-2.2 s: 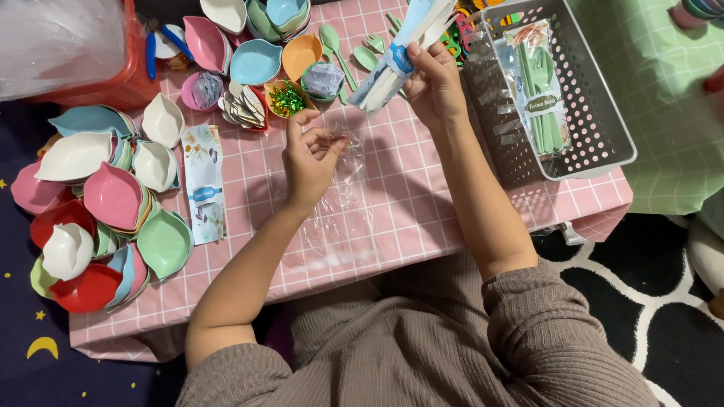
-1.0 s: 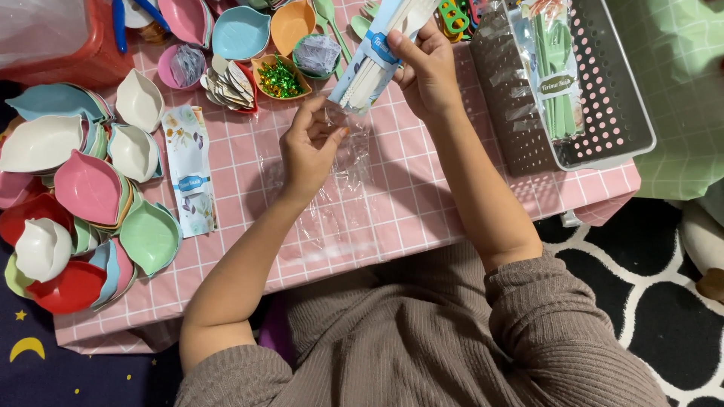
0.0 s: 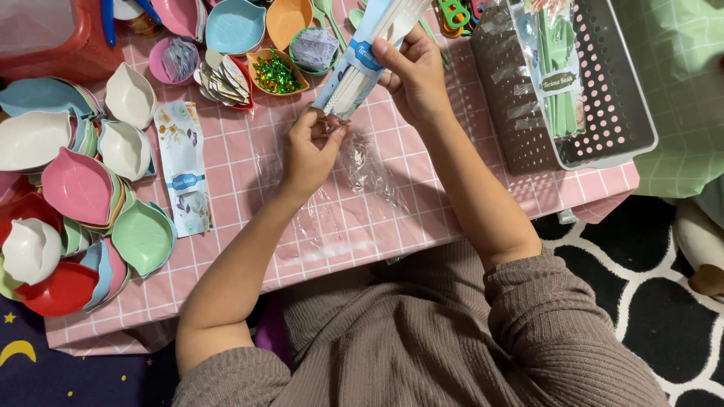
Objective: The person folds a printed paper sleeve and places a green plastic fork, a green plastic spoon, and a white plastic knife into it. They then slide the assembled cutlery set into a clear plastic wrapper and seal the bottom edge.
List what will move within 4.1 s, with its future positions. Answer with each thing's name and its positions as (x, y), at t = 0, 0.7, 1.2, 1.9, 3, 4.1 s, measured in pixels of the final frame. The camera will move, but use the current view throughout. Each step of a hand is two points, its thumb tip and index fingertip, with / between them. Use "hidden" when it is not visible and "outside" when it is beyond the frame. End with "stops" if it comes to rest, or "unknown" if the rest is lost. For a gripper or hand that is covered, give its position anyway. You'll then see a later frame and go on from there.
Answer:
clear plastic wrapper: (362, 167) (356, 179) (346, 184) (344, 185) (339, 193) (335, 191)
left hand: (344, 130)/(335, 124) (339, 126)/(329, 120) (338, 126)/(328, 113) (341, 125)/(333, 104) (344, 130)/(337, 119) (334, 127)/(335, 128)
right hand: (376, 47)/(377, 27) (380, 43)/(384, 24) (374, 46)/(376, 20) (374, 39)/(374, 23) (364, 48)/(364, 35) (365, 48)/(367, 40)

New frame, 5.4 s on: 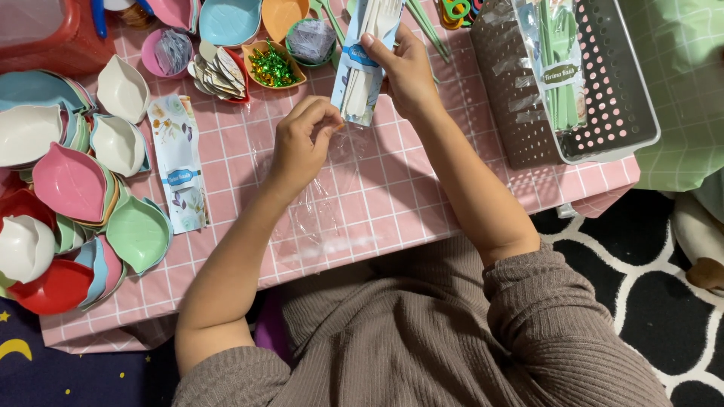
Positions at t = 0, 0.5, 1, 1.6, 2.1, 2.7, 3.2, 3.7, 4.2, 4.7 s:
white cutlery set in blue printed sleeve: (363, 53) (358, 54) (353, 59) (353, 62) (344, 72) (353, 66) (334, 84) (335, 94) (335, 97) (342, 96)
clear plastic wrapper: (333, 188) (337, 187) (339, 181) (350, 177) (349, 179) (341, 177) (335, 177) (338, 176) (333, 173) (335, 168)
left hand: (327, 127)/(338, 125) (333, 121)/(333, 119) (338, 119)/(323, 95) (345, 119)/(333, 93) (346, 120)/(325, 81) (344, 117)/(343, 98) (343, 117)/(331, 90) (343, 118)/(335, 93) (338, 113)/(331, 93) (340, 116)/(341, 110)
right hand: (363, 37)/(365, 30) (361, 41)/(364, 25) (357, 45)/(362, 32) (357, 47)/(359, 27) (345, 62)/(343, 32) (356, 50)/(356, 19) (333, 80)/(330, 53) (337, 69)/(336, 50) (342, 66)/(336, 53) (351, 59)/(353, 43)

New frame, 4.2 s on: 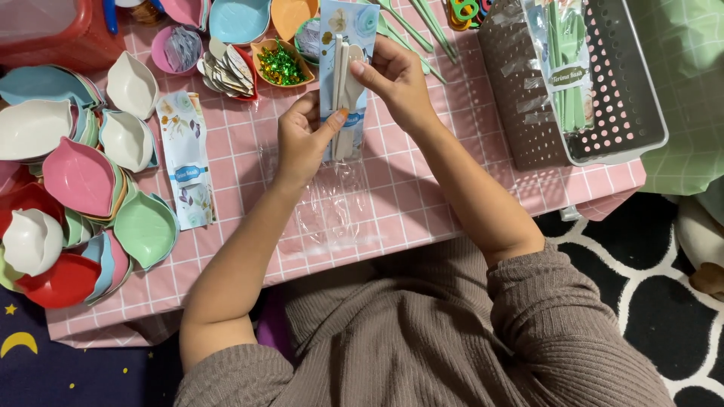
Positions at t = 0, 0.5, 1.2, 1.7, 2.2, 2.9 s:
white cutlery set in blue printed sleeve: (344, 96) (352, 95) (354, 97) (369, 74) (385, 36) (349, 82)
clear plastic wrapper: (340, 172) (342, 167) (347, 163) (352, 130) (364, 87) (344, 131)
left hand: (346, 112)/(340, 92) (349, 115)/(350, 109) (347, 114)/(351, 105) (363, 75)/(367, 60) (372, 105)/(338, 35) (356, 115)/(348, 92)
right hand: (353, 65)/(347, 52) (362, 58)/(364, 42) (366, 53)/(370, 42) (394, 26)/(400, 11) (407, 22)/outside (359, 72)/outside

